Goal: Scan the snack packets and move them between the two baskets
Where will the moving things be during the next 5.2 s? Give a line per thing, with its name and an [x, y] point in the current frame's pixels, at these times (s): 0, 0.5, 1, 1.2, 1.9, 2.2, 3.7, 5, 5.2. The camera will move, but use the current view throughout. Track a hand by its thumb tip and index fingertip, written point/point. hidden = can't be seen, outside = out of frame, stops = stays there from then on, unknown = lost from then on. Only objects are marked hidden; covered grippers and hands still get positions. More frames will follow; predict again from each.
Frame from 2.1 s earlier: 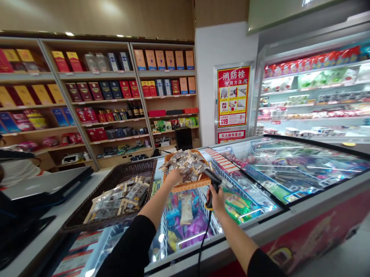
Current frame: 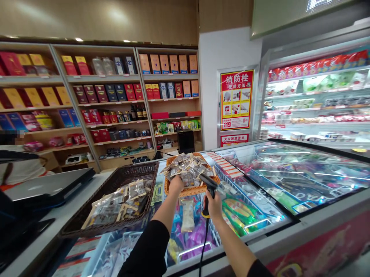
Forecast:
black handheld barcode scanner: [210, 186] [200, 189] [177, 196] [177, 197] [185, 196] [213, 187] [178, 196] [221, 187] [216, 187]
clear snack packet with tan edges: [185, 178] [163, 175] [160, 180] [162, 181] [142, 185] hidden hidden hidden hidden
left hand: [187, 182]/[184, 182] [161, 182]/[159, 182] [157, 186]/[157, 184] [158, 187]/[157, 186] [140, 188]/[140, 180] [175, 180]/[178, 175] [159, 187]/[162, 186] [197, 173]/[199, 169] [206, 174]/[207, 169]
right hand: [206, 188]/[207, 196] [195, 193]/[197, 200] [172, 205]/[174, 210] [172, 206]/[173, 211] [181, 202]/[182, 208] [209, 188]/[210, 196] [172, 206]/[174, 210] [217, 188]/[218, 195] unknown

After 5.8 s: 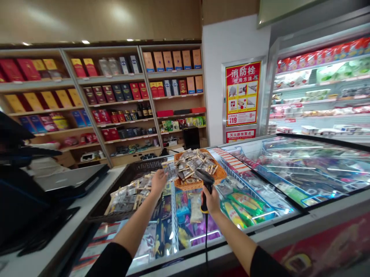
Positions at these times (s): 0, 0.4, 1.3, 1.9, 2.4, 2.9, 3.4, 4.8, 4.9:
black handheld barcode scanner: [207, 180] [183, 188] [192, 188] [220, 179] [203, 183] [186, 187] [188, 187] [214, 179] [205, 180]
clear snack packet with tan edges: [169, 168] [164, 173] [154, 174] hidden hidden hidden hidden hidden hidden
clear snack packet with tan edges: hidden hidden hidden [201, 167] [180, 165] [168, 171] [169, 171] hidden hidden
clear snack packet with tan edges: hidden hidden hidden hidden hidden hidden hidden [185, 166] [175, 169]
left hand: [168, 172]/[167, 173] [162, 175]/[160, 175] [151, 178]/[149, 171] [200, 176]/[205, 170] [181, 166]/[180, 165] [166, 173]/[164, 169] [164, 173]/[163, 168] [186, 169]/[186, 168] [174, 168]/[172, 167]
right hand: [203, 185]/[204, 191] [180, 194]/[182, 198] [189, 192]/[191, 197] [216, 182]/[217, 187] unknown

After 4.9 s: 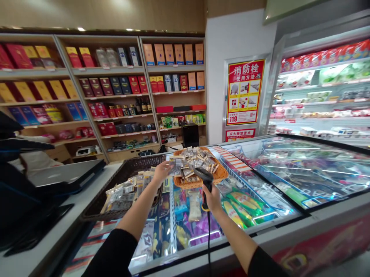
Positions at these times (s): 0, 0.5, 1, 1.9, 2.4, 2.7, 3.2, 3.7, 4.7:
black handheld barcode scanner: [206, 178] [185, 189] [185, 189] [216, 175] [220, 176] [220, 178] [219, 178] [192, 185] [193, 187]
clear snack packet with tan edges: [175, 166] [167, 171] [167, 171] hidden hidden hidden hidden hidden hidden
clear snack packet with tan edges: hidden hidden hidden hidden [179, 163] [181, 164] [179, 171] [175, 173] [177, 174]
left hand: [174, 166]/[172, 164] [164, 171]/[165, 169] [164, 172]/[164, 168] [180, 166]/[181, 162] [186, 166]/[180, 165] [190, 167]/[182, 167] [177, 174]/[178, 173] [174, 177]/[173, 175] [176, 178]/[174, 176]
right hand: [202, 184]/[204, 189] [182, 199]/[183, 200] [182, 199]/[184, 201] [213, 180]/[214, 186] [217, 178]/[216, 183] [216, 180]/[215, 186] [215, 181]/[215, 188] [187, 193]/[189, 197] [189, 195]/[189, 200]

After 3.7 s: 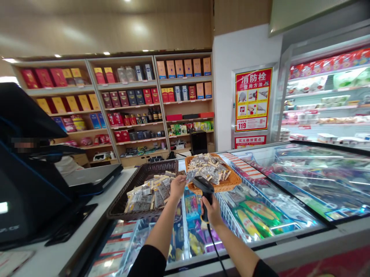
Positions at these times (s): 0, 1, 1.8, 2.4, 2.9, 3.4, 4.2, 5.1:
black handheld barcode scanner: [206, 189] [207, 190] [216, 188] [217, 187] [228, 184] [207, 190] [210, 191] [213, 192]
clear snack packet with tan edges: [188, 177] [190, 177] [164, 176] hidden hidden hidden hidden hidden
clear snack packet with tan edges: hidden hidden hidden hidden [194, 176] [181, 174] [184, 176] [163, 180]
left hand: [188, 181]/[187, 179] [190, 181]/[188, 180] [162, 179]/[163, 172] [179, 173]/[181, 172] [196, 175]/[192, 178] [182, 176]/[177, 181] [183, 178]/[179, 182] [169, 187]/[160, 177]
right hand: [202, 196]/[203, 200] [204, 198]/[203, 204] [212, 193]/[212, 199] [215, 190]/[215, 197] [224, 187]/[225, 194] [205, 197]/[206, 201] [207, 198]/[209, 202] [208, 197]/[211, 202]

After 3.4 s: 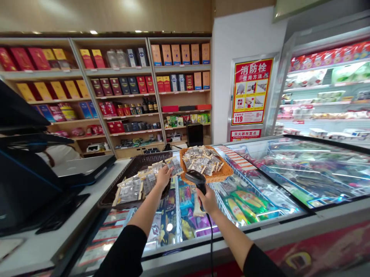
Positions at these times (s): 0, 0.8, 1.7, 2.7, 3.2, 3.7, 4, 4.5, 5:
black handheld barcode scanner: [199, 182] [202, 182] [204, 183] [225, 174] [211, 173] [198, 180] [198, 180] [214, 177] [231, 173]
clear snack packet with tan edges: [174, 166] [177, 167] [156, 171] hidden hidden hidden hidden hidden hidden
clear snack packet with tan edges: hidden hidden hidden [196, 166] [184, 164] [183, 165] [183, 166] [172, 163] [178, 169]
left hand: [175, 167]/[170, 173] [176, 169]/[172, 174] [162, 178]/[153, 169] [201, 165]/[196, 166] [178, 167]/[179, 165] [176, 171]/[177, 169] [177, 170]/[178, 169] [169, 167]/[171, 157] [181, 170]/[171, 165]
right hand: [196, 188]/[198, 192] [199, 189]/[201, 193] [200, 188]/[202, 193] [222, 177]/[223, 183] [207, 178]/[208, 184] [195, 187]/[196, 190] [195, 187]/[195, 191] [210, 180]/[210, 186] [227, 176]/[227, 182]

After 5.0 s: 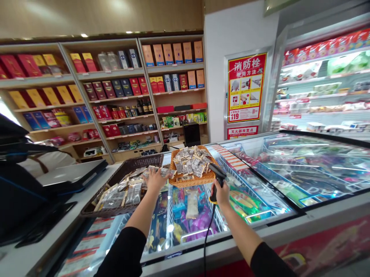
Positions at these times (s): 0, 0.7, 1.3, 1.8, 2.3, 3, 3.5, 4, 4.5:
black handheld barcode scanner: [219, 175] [221, 178] [219, 179] [217, 177] [185, 182] [182, 185] [187, 184] [210, 179] [209, 180]
clear snack packet with tan edges: hidden hidden [180, 164] [189, 156] [166, 168] [168, 172] [153, 170] hidden hidden
left hand: [170, 174]/[160, 169] [166, 181]/[173, 172] [179, 171]/[184, 166] [188, 157]/[188, 157] [163, 175]/[164, 171] [163, 178]/[164, 177] [149, 178]/[155, 169] unknown
right hand: [214, 178]/[216, 185] [216, 180]/[217, 186] [214, 180]/[215, 187] [213, 179]/[214, 186] [181, 188]/[182, 194] [178, 192]/[179, 197] [182, 191]/[183, 194] [205, 182]/[207, 188] [205, 183]/[207, 189]

